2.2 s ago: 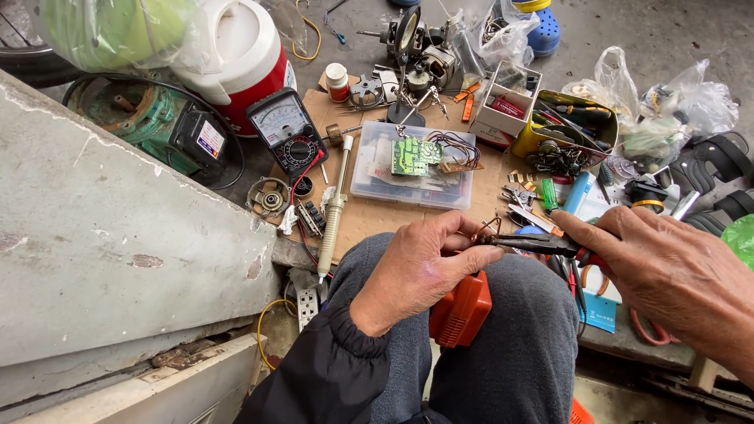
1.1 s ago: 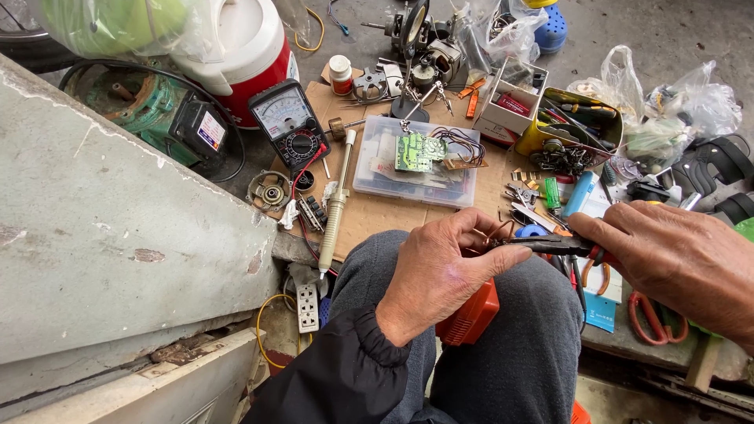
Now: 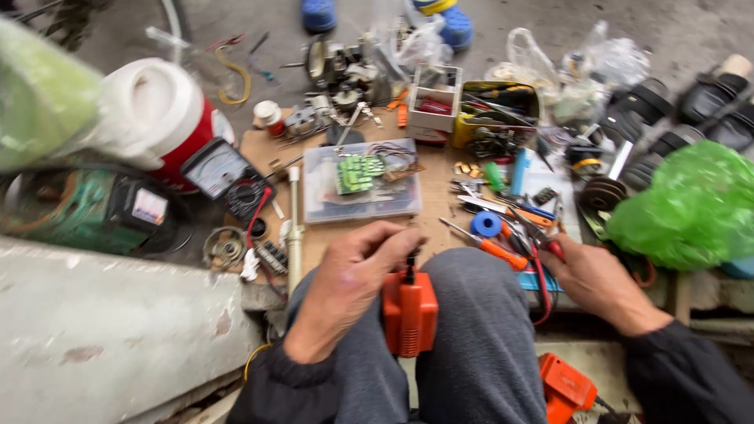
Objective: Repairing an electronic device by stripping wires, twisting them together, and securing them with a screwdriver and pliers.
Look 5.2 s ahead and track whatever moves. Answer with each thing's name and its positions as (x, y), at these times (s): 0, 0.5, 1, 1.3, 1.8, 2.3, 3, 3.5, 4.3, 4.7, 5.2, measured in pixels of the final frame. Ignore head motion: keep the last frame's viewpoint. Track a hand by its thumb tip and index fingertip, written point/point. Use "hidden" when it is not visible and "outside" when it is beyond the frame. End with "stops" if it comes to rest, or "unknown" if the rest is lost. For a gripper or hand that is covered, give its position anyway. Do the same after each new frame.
orange soldering gun: (409, 309) (410, 299) (423, 292) (423, 301) (419, 306) stops
red-handled long-nose pliers: (542, 239) (600, 212) (576, 226) stops
orange-handled screwdriver: (489, 246) (489, 246) (505, 249) (541, 249) (532, 273) (526, 274) (528, 277) (527, 263) (519, 254) stops
left hand: (414, 241)/(426, 244) (393, 252)/(396, 245) (409, 231)/(420, 230) (425, 252)/(428, 228) (423, 255)/(426, 235) (420, 257)/(425, 236) (422, 256)/(428, 236) (422, 256)/(429, 233) (411, 239)/(425, 227) (413, 240)/(425, 224) (413, 243)/(426, 231)
right hand: (543, 259)/(550, 259) (557, 250)/(572, 227) (517, 263)/(524, 259) (581, 261)/(562, 255) (561, 306)/(554, 264) (557, 307)/(547, 267) (559, 312)/(550, 269) (548, 294)/(543, 253) (541, 281)/(530, 243) (531, 280)/(522, 235) (525, 286)/(523, 251)

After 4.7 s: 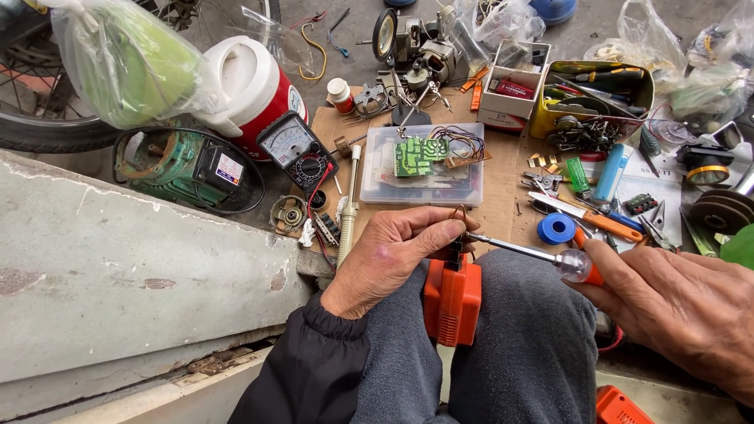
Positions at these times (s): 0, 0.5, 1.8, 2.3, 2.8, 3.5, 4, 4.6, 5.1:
orange-handled screwdriver: (580, 267) (580, 269) (584, 265) (586, 266) (585, 269) (589, 268) (620, 290) (574, 341) (546, 329)
left hand: (454, 232)/(471, 217) (454, 234)/(471, 224) (453, 254)/(463, 235) (455, 253)/(468, 233) (455, 256)/(466, 236) (457, 257)/(471, 231) (448, 214)/(480, 204) (454, 227)/(484, 223) (450, 252)/(473, 204)
right hand: (593, 293)/(585, 241) (585, 299)/(586, 260) (584, 289)/(573, 234) (585, 288)/(581, 237) (587, 291)/(584, 247) (586, 293)/(581, 249) (623, 320)/(624, 287) (577, 349)/(548, 341) (548, 339)/(532, 332)

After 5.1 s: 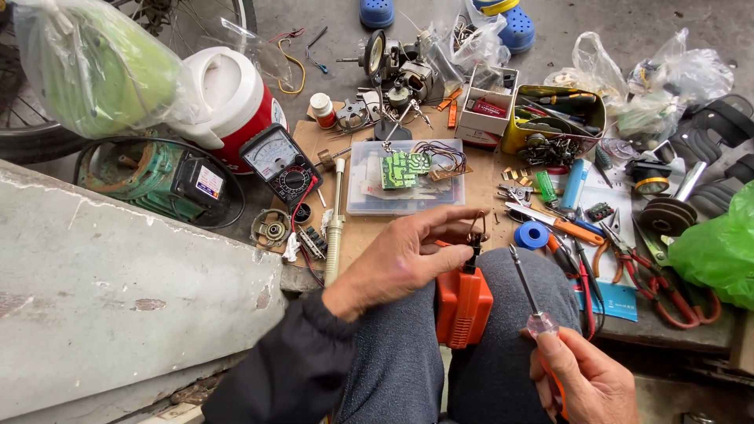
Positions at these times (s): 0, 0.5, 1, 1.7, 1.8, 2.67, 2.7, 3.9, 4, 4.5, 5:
orange soldering gun: (463, 303) (469, 305) (467, 311) (467, 312) (480, 310) (444, 269) (440, 270) (397, 265) stops
orange-handled screwdriver: (543, 330) (581, 322) hidden hidden hidden (526, 253) stops
left hand: (466, 258)/(484, 211) (483, 248)/(485, 215) (473, 407)/(447, 344) (442, 332)/(440, 283) (447, 273)/(435, 227) (415, 258)/(423, 236) (414, 259)/(421, 241) (455, 269)/(449, 264) (458, 268)/(450, 263) stops
right hand: (547, 339)/(530, 333) (606, 328)/(572, 323) (572, 277)/(572, 260) (482, 269)/(499, 291) (473, 267)/(465, 263) (458, 225)/(453, 233) (457, 230)/(452, 236) (470, 266)/(467, 264) (470, 268)/(471, 267) (467, 264)/(472, 270) (471, 264)/(468, 259)

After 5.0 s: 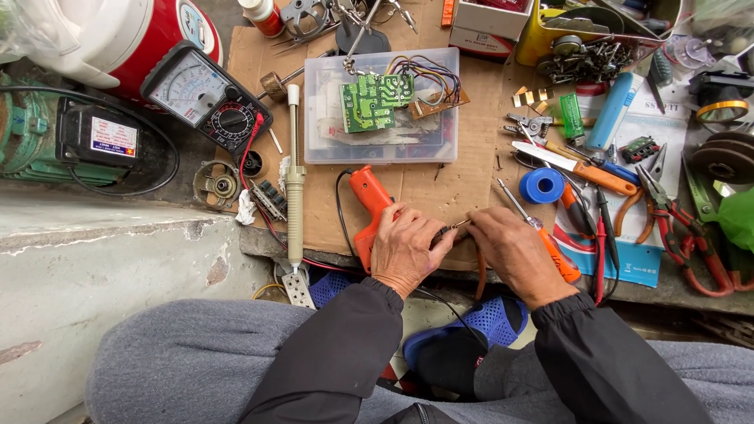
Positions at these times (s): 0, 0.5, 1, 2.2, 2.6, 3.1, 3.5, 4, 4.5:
red-handled long-nose pliers: (664, 208) (664, 208) (664, 208) (662, 198) (664, 204) (563, 228) (499, 242) stops
right hand: (471, 230)/(468, 223) (463, 256)/(487, 244) (576, 234)/(583, 226) (686, 213)/(687, 206) (669, 226)/(685, 221) (538, 241)/(546, 266) (505, 262)/(514, 244) (499, 259)/(504, 257) (492, 260)/(496, 265)

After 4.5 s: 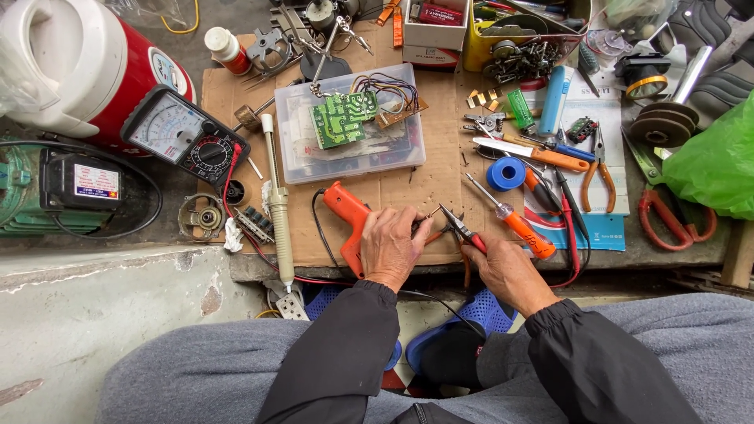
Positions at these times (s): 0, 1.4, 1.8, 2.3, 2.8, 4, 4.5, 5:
orange soldering gun: (358, 232) (357, 232) (357, 229) (356, 232) (356, 230) (363, 242) (361, 251) (360, 259)
red-handled long-nose pliers: (469, 237) (469, 238) (489, 227) (478, 229) (477, 237) (473, 236) (474, 225) (475, 214)
left hand: (431, 220)/(417, 222) (431, 220)/(418, 221) (430, 218)/(417, 219) (426, 219)/(418, 224) (428, 222)/(418, 220) (434, 236)/(429, 237) unknown
right hand: (465, 251)/(470, 255) (466, 252)/(471, 256) (486, 244)/(490, 237) (478, 247)/(482, 237) (472, 253)/(480, 257) (489, 251)/(497, 246) unknown

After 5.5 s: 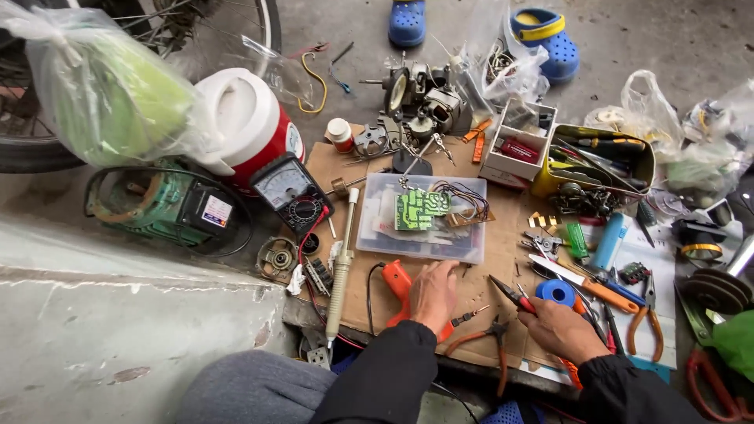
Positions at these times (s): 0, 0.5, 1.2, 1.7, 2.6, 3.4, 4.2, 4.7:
red-handled long-nose pliers: (517, 299) (516, 300) (504, 288) (508, 291) (514, 295) stops
small dark screw: (465, 271) (463, 261) (492, 278) (480, 274) (500, 314) (503, 394) (487, 396) (484, 395)
left hand: (450, 279)/(454, 266) (462, 271)/(458, 264) (471, 278)/(468, 274) (459, 273)/(457, 266) (486, 312)/(491, 301) (495, 361)/(496, 345) (491, 353)/(484, 342) (484, 349)/(482, 343)
right hand: (523, 315)/(528, 319) (519, 313)/(533, 316) (511, 290)/(507, 277) (479, 278)/(476, 267) (506, 312)/(499, 306) (503, 344)/(498, 335) stops

